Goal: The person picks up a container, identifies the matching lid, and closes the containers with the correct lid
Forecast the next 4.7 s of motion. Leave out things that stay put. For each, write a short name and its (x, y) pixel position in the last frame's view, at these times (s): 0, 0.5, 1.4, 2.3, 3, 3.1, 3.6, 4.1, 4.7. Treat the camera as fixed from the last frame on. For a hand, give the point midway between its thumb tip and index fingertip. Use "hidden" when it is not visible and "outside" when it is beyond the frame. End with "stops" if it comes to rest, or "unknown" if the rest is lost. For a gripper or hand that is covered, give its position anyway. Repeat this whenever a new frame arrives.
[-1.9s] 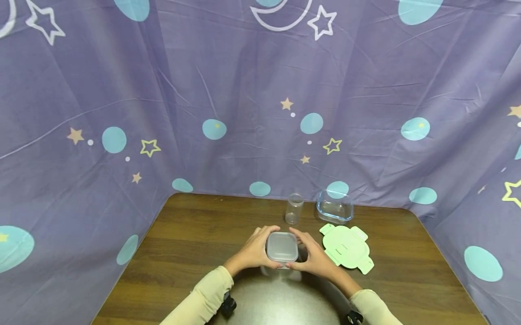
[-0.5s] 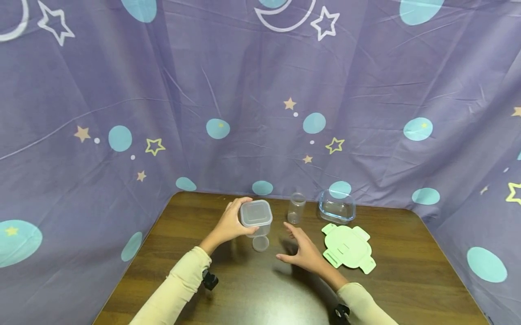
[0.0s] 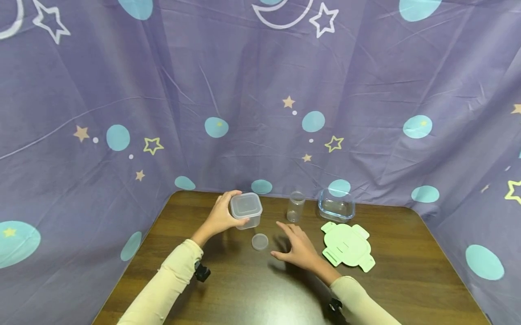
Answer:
square translucent plastic container with lid: (246, 209) (240, 206) (233, 206) (230, 208) (230, 210) (229, 210) stops
left hand: (239, 207) (233, 204) (226, 202) (223, 205) (223, 208) stops
right hand: (268, 238) (261, 238) (256, 240) stops

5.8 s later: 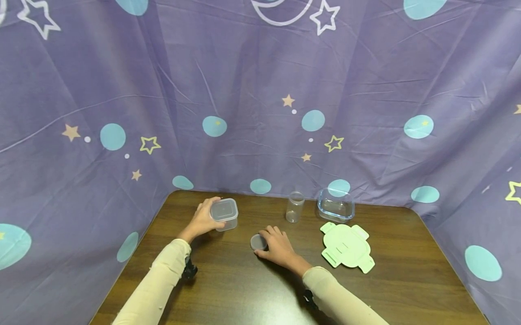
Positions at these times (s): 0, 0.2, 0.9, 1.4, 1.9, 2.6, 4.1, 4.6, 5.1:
small round translucent lid: (258, 242) (258, 242) (258, 242) (258, 242) (258, 242) (258, 243) (278, 239) (292, 234) (299, 233)
left hand: (217, 212) (217, 211) (217, 211) (217, 212) (217, 212) (219, 209) (268, 199) (279, 200) (286, 201)
right hand: (251, 242) (251, 243) (251, 242) (251, 242) (251, 241) (251, 243) (270, 238) (284, 233) (290, 232)

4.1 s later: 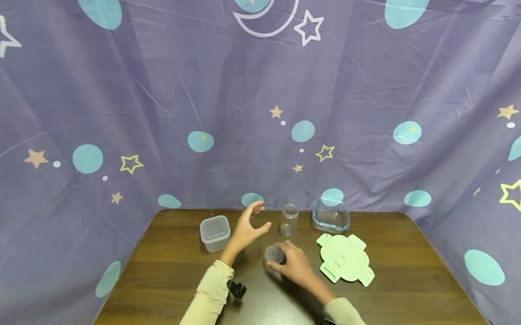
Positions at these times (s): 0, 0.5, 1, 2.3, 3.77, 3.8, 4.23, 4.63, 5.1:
small round translucent lid: (274, 255) (288, 249) (294, 248) (295, 253) (294, 243) (294, 242) (294, 237) (293, 233) (290, 232)
clear cylindrical jar: (289, 220) (289, 220) (289, 220) (288, 221) (278, 235) (278, 235) (279, 239) stops
left hand: (261, 213) (272, 213) (279, 214) (283, 214) (273, 228) (272, 228) (274, 233) stops
right hand: (265, 255) (279, 248) (286, 248) (286, 252) (286, 242) (286, 241) (286, 237) (284, 233) (281, 232)

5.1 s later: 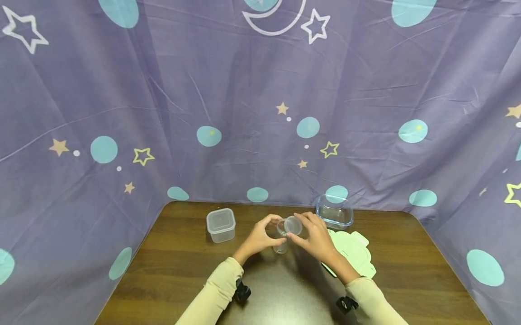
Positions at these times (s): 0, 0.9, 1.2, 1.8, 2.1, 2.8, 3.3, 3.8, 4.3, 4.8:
right hand: (285, 225) (280, 228) (279, 229) (277, 229) stops

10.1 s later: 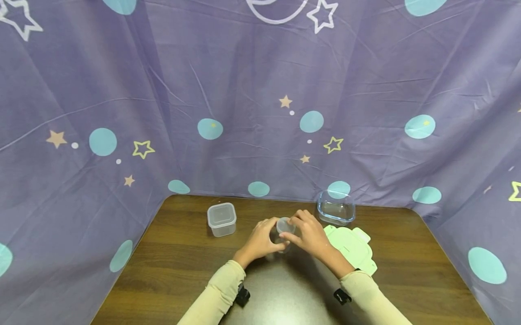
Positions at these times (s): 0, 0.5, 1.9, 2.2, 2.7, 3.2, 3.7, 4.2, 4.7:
small round translucent lid: (285, 227) (285, 227) (286, 227) (286, 227) (286, 227) (286, 229) (283, 227) (273, 218) (262, 213)
clear cylindrical jar: (281, 237) (281, 236) (281, 236) (281, 237) (281, 238) (281, 240) (280, 239) (270, 229) (261, 223)
left hand: (281, 233) (280, 233) (280, 234) (280, 234) (280, 234) (280, 237) (279, 234) (268, 225) (258, 219)
right hand: (278, 231) (277, 229) (276, 229) (277, 230) (275, 229) (277, 227) (290, 224) (313, 224) (334, 219)

